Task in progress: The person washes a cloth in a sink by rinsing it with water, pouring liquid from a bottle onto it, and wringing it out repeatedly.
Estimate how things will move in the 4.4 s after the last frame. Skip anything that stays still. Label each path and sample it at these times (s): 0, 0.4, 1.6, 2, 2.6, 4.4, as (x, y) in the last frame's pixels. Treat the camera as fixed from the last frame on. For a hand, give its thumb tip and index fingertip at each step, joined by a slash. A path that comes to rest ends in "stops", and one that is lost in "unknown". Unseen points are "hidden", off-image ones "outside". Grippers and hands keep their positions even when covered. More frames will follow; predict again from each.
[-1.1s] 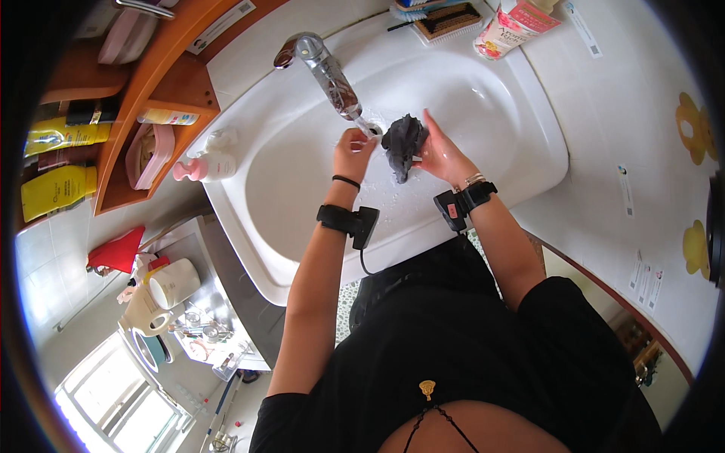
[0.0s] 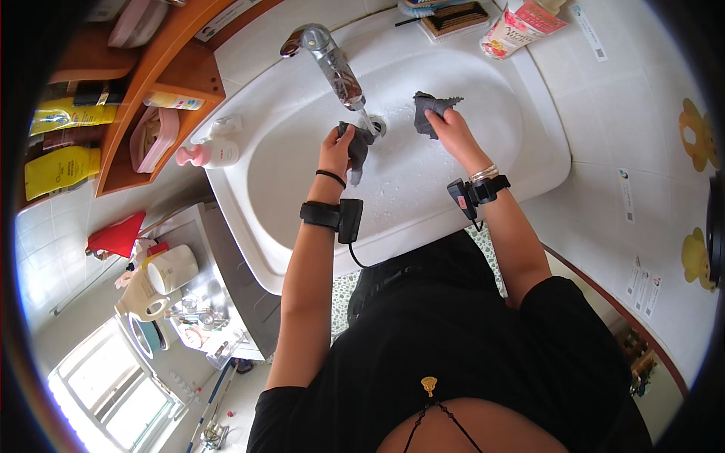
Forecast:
dark gray cloth: (357, 151) (374, 140) (378, 135) (387, 139) (394, 144) (320, 165)
chrome faucet handle: (293, 43) (293, 43) (293, 43) (293, 43) (293, 43) (324, 44)
left hand: (352, 128)/(358, 132) (368, 127)/(362, 128) (365, 120)/(379, 118) (360, 118)/(354, 118) (404, 133)/(389, 143) (310, 160)/(305, 149)
right hand: (421, 113)/(423, 117) (395, 156)/(394, 152) (419, 118)/(408, 130) (414, 118)/(403, 124) (390, 131)/(376, 132) (343, 107)/(307, 82)

